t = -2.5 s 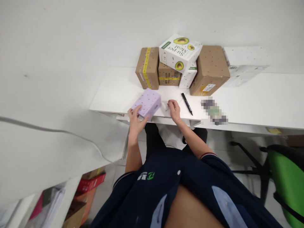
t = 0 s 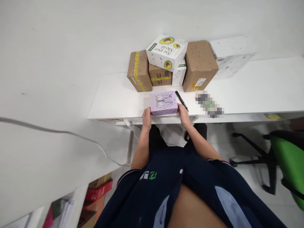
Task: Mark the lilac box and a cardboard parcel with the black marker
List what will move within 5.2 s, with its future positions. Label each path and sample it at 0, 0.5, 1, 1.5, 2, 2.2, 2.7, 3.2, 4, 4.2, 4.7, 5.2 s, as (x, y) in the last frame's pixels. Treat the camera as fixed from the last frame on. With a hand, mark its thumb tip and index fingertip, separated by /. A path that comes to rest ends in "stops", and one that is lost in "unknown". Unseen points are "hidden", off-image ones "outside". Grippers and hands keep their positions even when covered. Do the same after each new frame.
lilac box: (164, 103) (163, 101) (164, 102) (163, 103) (162, 107) (164, 106) (165, 104) (166, 104) (170, 103) stops
black marker: (181, 100) (181, 100) (181, 100) (181, 100) (181, 100) (181, 100) (181, 99) (184, 97) (172, 93) (172, 94) (169, 94) (169, 94)
right hand: (181, 105)/(174, 103) (176, 105)/(174, 102) (176, 110)/(173, 104) (176, 110)/(173, 104) unknown

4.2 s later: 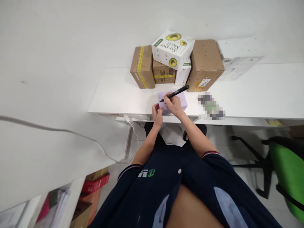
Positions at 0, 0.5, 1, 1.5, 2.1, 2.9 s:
black marker: (175, 93) (172, 93) (172, 93) (177, 94) (190, 103) (188, 110)
smartphone with banknote in its case: (211, 106) (211, 106) (211, 106) (211, 106) (211, 106) (208, 112)
right hand: (164, 96)/(165, 99) (163, 97)/(163, 100) (163, 97)/(163, 100) (166, 95)/(167, 98) (189, 108)/(192, 110) (205, 118)/(212, 109)

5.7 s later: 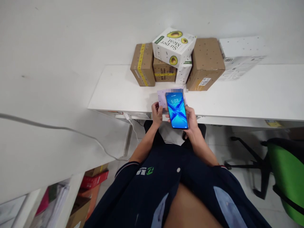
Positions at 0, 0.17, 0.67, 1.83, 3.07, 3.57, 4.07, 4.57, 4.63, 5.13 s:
lilac box: (171, 99) (172, 100) (172, 100) (123, 98) (97, 79) stops
long cardboard parcel with yellow tape: (143, 65) (143, 65) (143, 65) (143, 65) (143, 65) (132, 71) (158, 98) (166, 95) stops
black marker: (188, 109) (188, 109) (188, 109) (184, 101) (185, 98) (186, 98) (190, 98) (199, 99) (201, 100) (196, 104)
smartphone with banknote in its case: (177, 110) (194, 108) (205, 102) (210, 105) stops
left hand: (160, 105)/(159, 103) (160, 106)/(159, 103) (162, 108)/(158, 101) (131, 106)/(105, 101) (138, 75)/(119, 67) (138, 83)/(121, 75) (150, 115)/(142, 97) (150, 107)/(152, 96) (151, 107)/(152, 96) (158, 104)/(145, 91)
right hand: (184, 106)/(173, 106) (197, 106)/(193, 102) (203, 107)/(209, 98) (184, 105)/(185, 101) (185, 105)/(186, 100) (186, 105)/(186, 100) (190, 102)/(191, 97) (194, 102)/(195, 102) (195, 103)/(197, 103) (192, 106)/(188, 103)

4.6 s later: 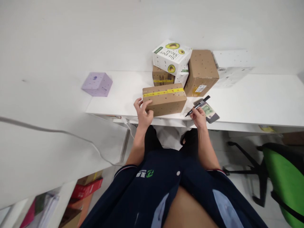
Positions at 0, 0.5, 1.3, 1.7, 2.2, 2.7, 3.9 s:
black marker: (198, 106) (193, 109) (191, 106) (195, 107) (190, 107) (185, 111) (192, 106)
left hand: (149, 111)/(151, 102) (157, 109)/(144, 97) (149, 116)/(151, 110) (149, 112)/(148, 104) (151, 113)/(147, 105) (149, 108)/(144, 98) (150, 107)/(144, 100)
right hand: (192, 108)/(194, 109) (189, 111)/(186, 108) (187, 113)/(185, 109) (188, 111)/(187, 105) (184, 112)/(183, 105) (179, 109)/(182, 111) (186, 104)/(185, 106)

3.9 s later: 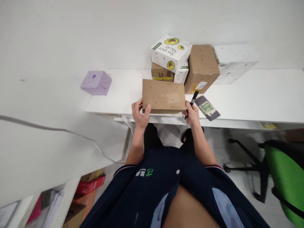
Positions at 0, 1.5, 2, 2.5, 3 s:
black marker: (192, 103) (169, 94) (168, 95) (205, 97) (188, 111)
left hand: (149, 105)/(143, 98) (156, 106)/(154, 103) stops
right hand: (186, 101)/(185, 103) (160, 96)/(160, 98) (159, 97)/(159, 98) (194, 93)/(192, 99) (186, 106)/(189, 105)

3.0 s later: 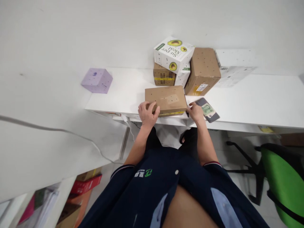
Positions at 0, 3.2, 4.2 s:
long cardboard parcel with yellow tape: (166, 101) (166, 100) (129, 91)
smartphone with banknote in its case: (208, 110) (167, 118) (205, 107)
left hand: (158, 107)/(155, 104) (157, 107)/(154, 103) (134, 100)/(123, 96)
right hand: (186, 107)/(189, 106) (176, 112)/(162, 114) (201, 110)/(208, 106)

